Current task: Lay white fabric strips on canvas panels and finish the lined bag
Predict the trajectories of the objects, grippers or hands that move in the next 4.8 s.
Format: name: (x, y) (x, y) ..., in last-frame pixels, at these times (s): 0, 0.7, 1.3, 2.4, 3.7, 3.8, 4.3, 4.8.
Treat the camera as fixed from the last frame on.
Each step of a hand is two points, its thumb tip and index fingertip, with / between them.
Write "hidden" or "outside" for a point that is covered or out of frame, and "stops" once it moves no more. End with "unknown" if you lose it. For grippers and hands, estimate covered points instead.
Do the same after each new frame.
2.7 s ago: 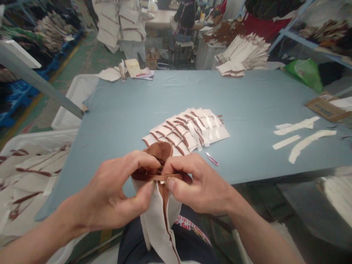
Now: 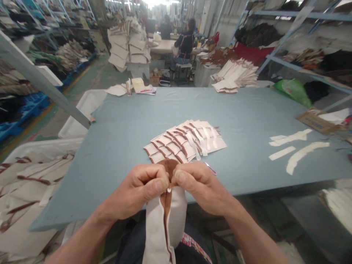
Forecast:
cream canvas bag with brown lining: (166, 214) (175, 230) (197, 227) (233, 223) (209, 195) (208, 195) (203, 195) (208, 203)
left hand: (170, 182)/(155, 198) (180, 195)/(163, 205) (205, 187)/(186, 208) (231, 205)/(210, 225) (205, 176)/(200, 193) (202, 176)/(199, 192) (202, 180)/(201, 195) (201, 187)/(206, 197)
right hand: (173, 173)/(189, 193) (182, 194)/(188, 210) (190, 172)/(201, 185) (233, 186)/(224, 199) (209, 186)/(213, 186) (209, 184)/(212, 186) (204, 183)/(208, 190) (206, 188)/(211, 197)

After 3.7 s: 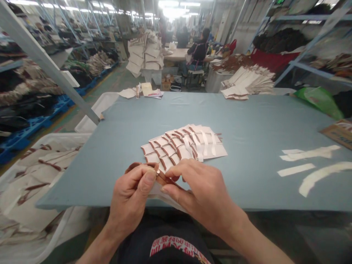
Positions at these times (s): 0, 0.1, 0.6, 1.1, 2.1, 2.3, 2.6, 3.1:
cream canvas bag with brown lining: (159, 191) (160, 192) (161, 196) (166, 211) (164, 205) (157, 196) (159, 183) (155, 197)
left hand: (155, 171)/(157, 188) (155, 171)/(158, 188) (159, 176)/(160, 192) (159, 184)/(163, 194) (156, 168)/(159, 183) (156, 167)/(155, 184) (152, 174)/(149, 187) (149, 179)/(145, 192)
right hand: (161, 182)/(168, 183) (162, 180)/(169, 184) (161, 180)/(169, 188) (168, 186)/(171, 195) (164, 174)/(168, 184) (162, 172)/(166, 184) (157, 175)/(160, 188) (153, 188)/(152, 190)

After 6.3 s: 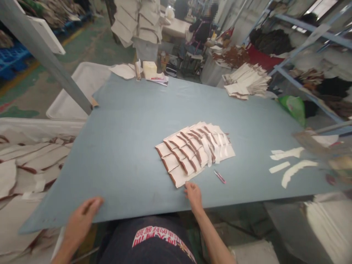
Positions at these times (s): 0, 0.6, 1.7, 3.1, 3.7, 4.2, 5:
cream canvas bag with brown lining: (183, 174) (182, 175) (195, 213) (210, 220) (219, 224) (212, 220) (205, 222)
left hand: (110, 190)/(109, 201) (174, 163)/(173, 165) (188, 216)/(190, 213) (234, 230)/(229, 246) (245, 235)/(243, 244) (231, 211)/(232, 226) (232, 227)/(233, 239)
right hand: (184, 181)/(186, 181) (182, 181)/(182, 179) (231, 222)/(221, 219) (228, 230)/(232, 237) (236, 221)/(244, 228) (233, 219)/(234, 222) (234, 245)/(227, 232)

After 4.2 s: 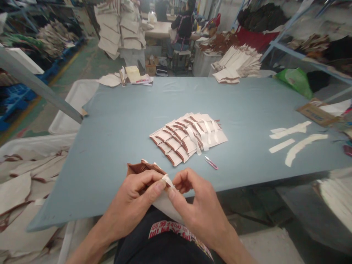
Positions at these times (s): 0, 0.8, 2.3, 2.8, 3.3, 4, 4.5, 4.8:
cream canvas bag with brown lining: (161, 195) (153, 198) hidden hidden (163, 153) (132, 174) (121, 194) (115, 195)
white fabric strip: (194, 139) (194, 139) (194, 139) (190, 128) (185, 129) (135, 161) (119, 174) (116, 176)
left hand: (165, 180)/(166, 195) (159, 192)/(162, 204) unknown
right hand: (169, 188)/(174, 192) (169, 211)/(165, 201) (182, 150)/(182, 153) (189, 131)/(193, 129) (182, 124)/(183, 130) (138, 161)/(143, 168) (120, 172)/(120, 164) (112, 182)/(109, 176)

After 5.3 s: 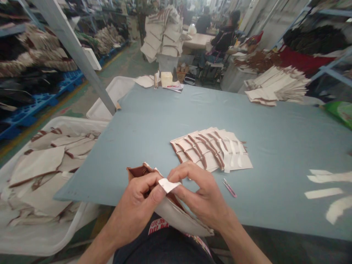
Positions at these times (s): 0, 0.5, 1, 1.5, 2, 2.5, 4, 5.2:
cream canvas bag with brown lining: (168, 204) (171, 188) (179, 182) (170, 173) (169, 171) (172, 175) (175, 186) (176, 199)
white fabric strip: (171, 186) (200, 173) (192, 168) (182, 162) (181, 157) (184, 162) (180, 173) (189, 204)
left hand: (168, 183)/(163, 202) (165, 166)/(164, 187) (169, 160)/(165, 183) (169, 157)/(162, 177) (166, 155)/(159, 174) (170, 165)/(170, 174) (168, 170)/(169, 176) (177, 161)/(171, 169)
right hand: (169, 182)/(170, 187) (196, 161)/(198, 178) (188, 165)/(195, 180) (178, 164)/(184, 176) (175, 161)/(181, 171) (175, 163)/(183, 172) (168, 174)/(179, 178) (194, 247)/(193, 260)

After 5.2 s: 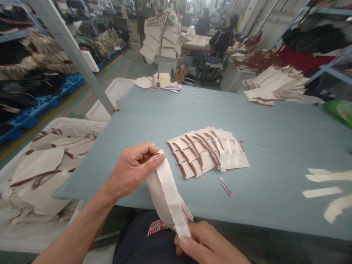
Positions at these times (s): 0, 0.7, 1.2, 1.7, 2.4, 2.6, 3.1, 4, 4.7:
cream canvas bag with brown lining: (162, 192) (171, 213) (174, 200) (170, 200) (169, 193) (170, 197) (167, 198) (168, 206) (161, 211)
white fabric strip: (173, 197) (176, 221) (176, 215) (175, 210) (173, 206) (184, 204) (182, 206) (182, 217) (172, 226)
left hand: (165, 157)/(160, 164) (175, 181)/(174, 194) (166, 174)/(170, 182) (170, 178)/(173, 183) (166, 175)/(177, 178) (167, 168)/(170, 170) (170, 163)/(154, 177) (174, 173)/(159, 190) (160, 174)/(153, 193)
right hand: (181, 239)/(181, 253) (166, 199)/(178, 181) (184, 163)/(199, 185) (177, 170)/(191, 184) (168, 165)/(182, 178) (175, 168)/(188, 178) (174, 174)/(186, 181) (177, 179)/(181, 186) (169, 182)/(176, 187)

